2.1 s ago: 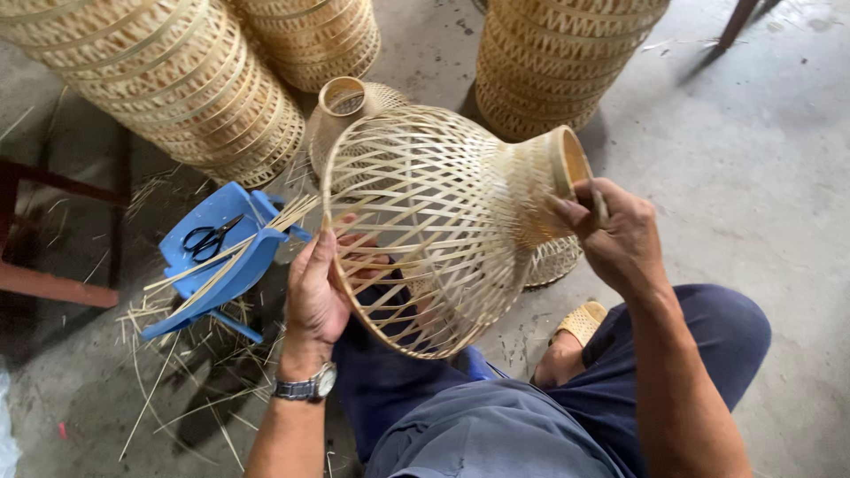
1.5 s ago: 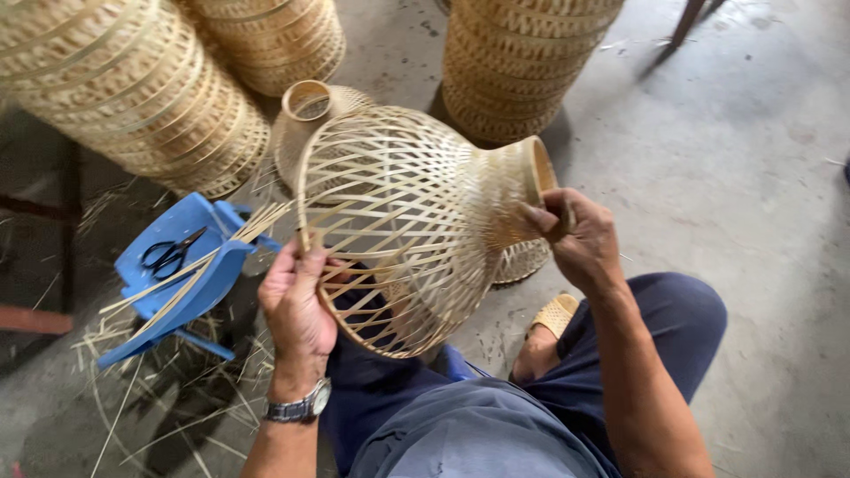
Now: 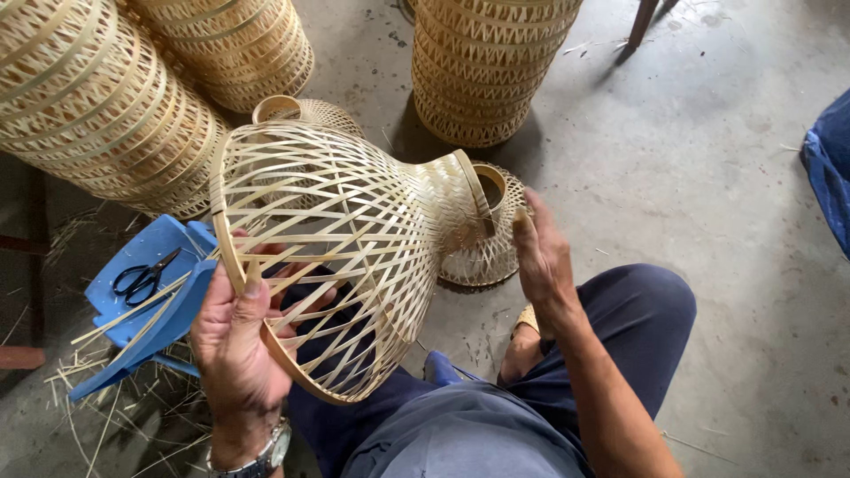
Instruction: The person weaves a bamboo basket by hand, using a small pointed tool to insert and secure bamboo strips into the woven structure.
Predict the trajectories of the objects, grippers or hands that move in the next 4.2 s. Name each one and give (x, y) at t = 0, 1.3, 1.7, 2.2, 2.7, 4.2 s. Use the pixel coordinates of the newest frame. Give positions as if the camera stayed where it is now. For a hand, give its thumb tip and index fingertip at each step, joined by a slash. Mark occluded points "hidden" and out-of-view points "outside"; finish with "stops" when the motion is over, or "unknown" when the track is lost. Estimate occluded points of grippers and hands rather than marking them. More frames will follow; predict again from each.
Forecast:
woven bamboo basket with narrow neck: (348, 250) (335, 256) (335, 256) (331, 256) (347, 249) (321, 256)
small pointed knife with wooden handle: (529, 219) hidden (470, 237) (485, 270) (501, 304) (522, 169)
left hand: (255, 277)/(256, 231) (243, 284)/(251, 245) (244, 282)/(253, 244) (242, 287)/(236, 241) (250, 281)/(262, 246) (221, 255)/(236, 226)
right hand: (520, 215)/(526, 183) (528, 202)/(543, 173) (465, 249)/(475, 192) (457, 240)/(455, 195) (491, 220)/(485, 187) (509, 169)/(520, 125)

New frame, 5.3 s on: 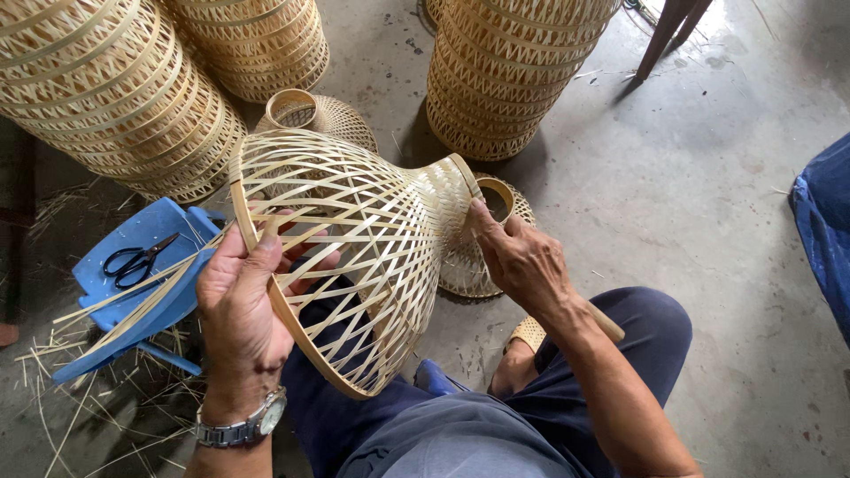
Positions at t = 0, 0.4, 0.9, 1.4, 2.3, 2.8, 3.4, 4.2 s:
woven bamboo basket with narrow neck: (356, 252) (355, 253) (360, 256) (354, 255) (349, 257) (389, 222) (418, 192) (447, 181)
small pointed knife with wooden handle: (558, 285) (517, 260) (468, 230) (472, 244) (524, 317) (558, 254) (548, 253) (565, 246)
left hand: (270, 236)/(283, 203) (273, 242)/(282, 207) (279, 248)/(290, 211) (270, 246)/(281, 213) (258, 243)/(270, 210) (312, 266)/(326, 226) (309, 237)/(314, 226) (325, 240)/(336, 228)
right hand: (480, 239)/(476, 198) (462, 253)/(451, 215) (465, 235)/(467, 195) (465, 258)/(471, 207) (494, 238)/(493, 204) (540, 173)/(517, 187) (515, 207)/(512, 204) (535, 232)/(535, 225)

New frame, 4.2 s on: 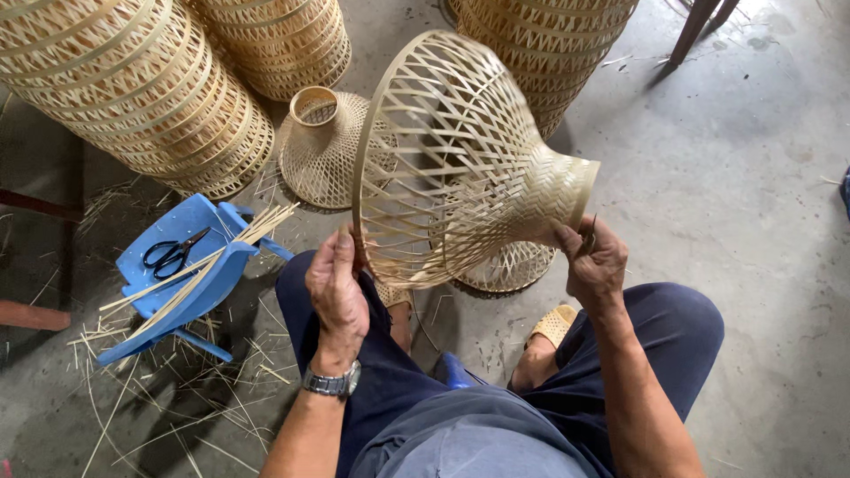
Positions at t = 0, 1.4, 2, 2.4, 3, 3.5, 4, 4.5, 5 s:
woven bamboo basket with narrow neck: (465, 175) (458, 210) (404, 177) (370, 172) (377, 178) (368, 182) (375, 186) (377, 187) (380, 196)
small pointed knife with wooden handle: (588, 242) (595, 261) (564, 284) (539, 301) (511, 309) (486, 289) (461, 269) (436, 249) (434, 250)
left hand: (344, 236)/(354, 224) (355, 216)/(355, 208) (311, 232)/(309, 220) (279, 231)/(281, 224) (286, 229)/(292, 224) (288, 230)/(292, 223) (299, 233)/(302, 226) (314, 237)/(315, 228) (322, 238)/(322, 230)
right hand: (557, 228)/(557, 220) (560, 251)/(562, 243) (582, 231)/(600, 203) (463, 270)/(470, 216) (423, 269)/(429, 213) (428, 286)/(424, 246) (420, 268)/(423, 222) (427, 261)/(441, 208) (437, 265)/(439, 223)

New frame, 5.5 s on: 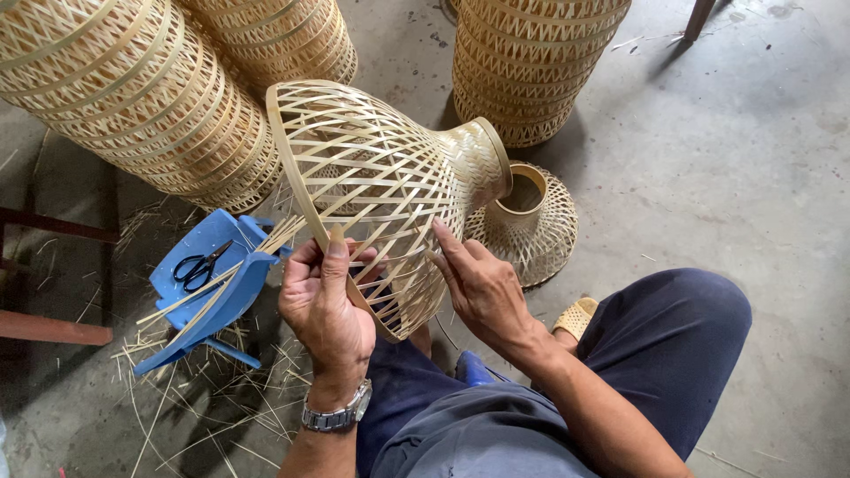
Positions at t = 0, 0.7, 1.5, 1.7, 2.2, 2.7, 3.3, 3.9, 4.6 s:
woven bamboo basket with narrow neck: (385, 197) (385, 200) (414, 178) (416, 177) (423, 182) (433, 184) stops
small pointed knife with wooden handle: (436, 250) (496, 326) (422, 271) (425, 270) (433, 269) (442, 267) (443, 275) (552, 304) (552, 297)
left hand: (334, 245)/(335, 237) (337, 247)/(336, 240) (350, 256)/(349, 243) (354, 255)/(352, 243) (362, 252)/(359, 236) (365, 250)/(365, 235) (365, 251)/(366, 237) (369, 236)/(368, 225) (372, 233)/(373, 221)
right hand: (435, 260)/(436, 217) (428, 312)/(412, 283) (422, 287)/(444, 214) (427, 284)/(446, 212) (440, 278)/(452, 208) (447, 273)/(454, 204) (438, 289)/(443, 221) (452, 268)/(455, 248) (447, 264)/(457, 248)

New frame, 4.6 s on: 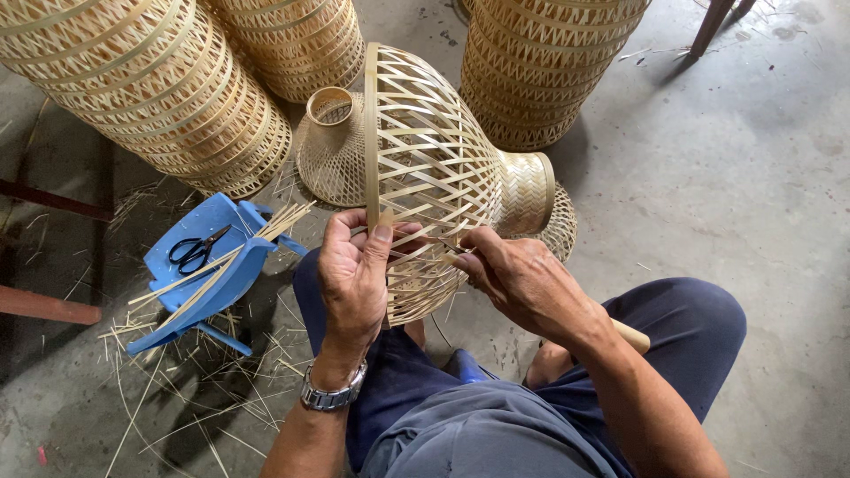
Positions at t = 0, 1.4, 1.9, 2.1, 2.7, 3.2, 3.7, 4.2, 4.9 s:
woven bamboo basket with narrow neck: (446, 181) (443, 184) (442, 191) (446, 197) (444, 199) (443, 199) (454, 202) (456, 206) (435, 205)
small pointed knife with wooden handle: (560, 300) (557, 295) (562, 286) (561, 285) (560, 282) (554, 289) (450, 271) (546, 298) (525, 284)
left hand: (384, 227)/(384, 214) (369, 237)/(382, 224) (371, 244)/(384, 229) (374, 243)/(386, 230) (370, 243)/(385, 231) (371, 244)/(386, 231) (371, 245)/(388, 233) (376, 244)/(390, 235) (369, 249)/(373, 239)
right hand: (458, 262)/(466, 247) (465, 263)/(468, 260) (458, 256)/(461, 264) (458, 256)/(461, 264) (455, 257)/(459, 267) (455, 273)/(440, 252) (443, 286)/(418, 247) (453, 290)/(430, 264) (477, 268)/(461, 237)

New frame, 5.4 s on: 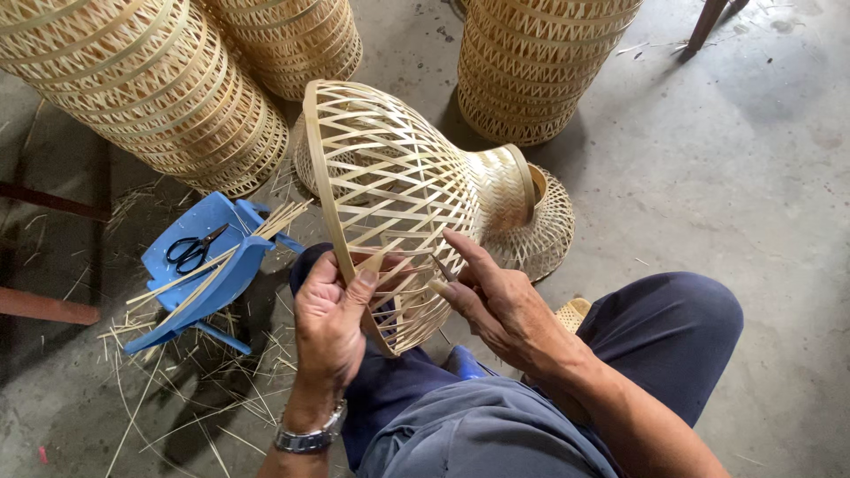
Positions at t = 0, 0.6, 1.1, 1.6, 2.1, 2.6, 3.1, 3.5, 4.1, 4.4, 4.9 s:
woven bamboo basket with narrow neck: (409, 206) (403, 199) (407, 203) (446, 220) (458, 232) (468, 222) stops
small pointed knife with wooden handle: (511, 343) (528, 366) (575, 324) (601, 278) (607, 292) (603, 288) (599, 293) (596, 297) (598, 304) (599, 304) (601, 295)
left hand: (371, 270)/(380, 250) (412, 282)/(414, 266) (393, 270)/(399, 252) (371, 242)/(382, 223) (348, 228)/(371, 208) (391, 247)/(377, 219) (415, 259)/(351, 206) (428, 265)/(401, 233) (427, 275)/(405, 238) (426, 276)/(405, 244) (375, 249)/(336, 209)
right hand: (446, 290)/(448, 225) (450, 282)/(451, 231) (553, 216)/(555, 185) (548, 213)/(547, 205) (559, 217)/(558, 216) (571, 226)/(566, 222) (564, 230)/(559, 225) (561, 240)/(559, 228) stops

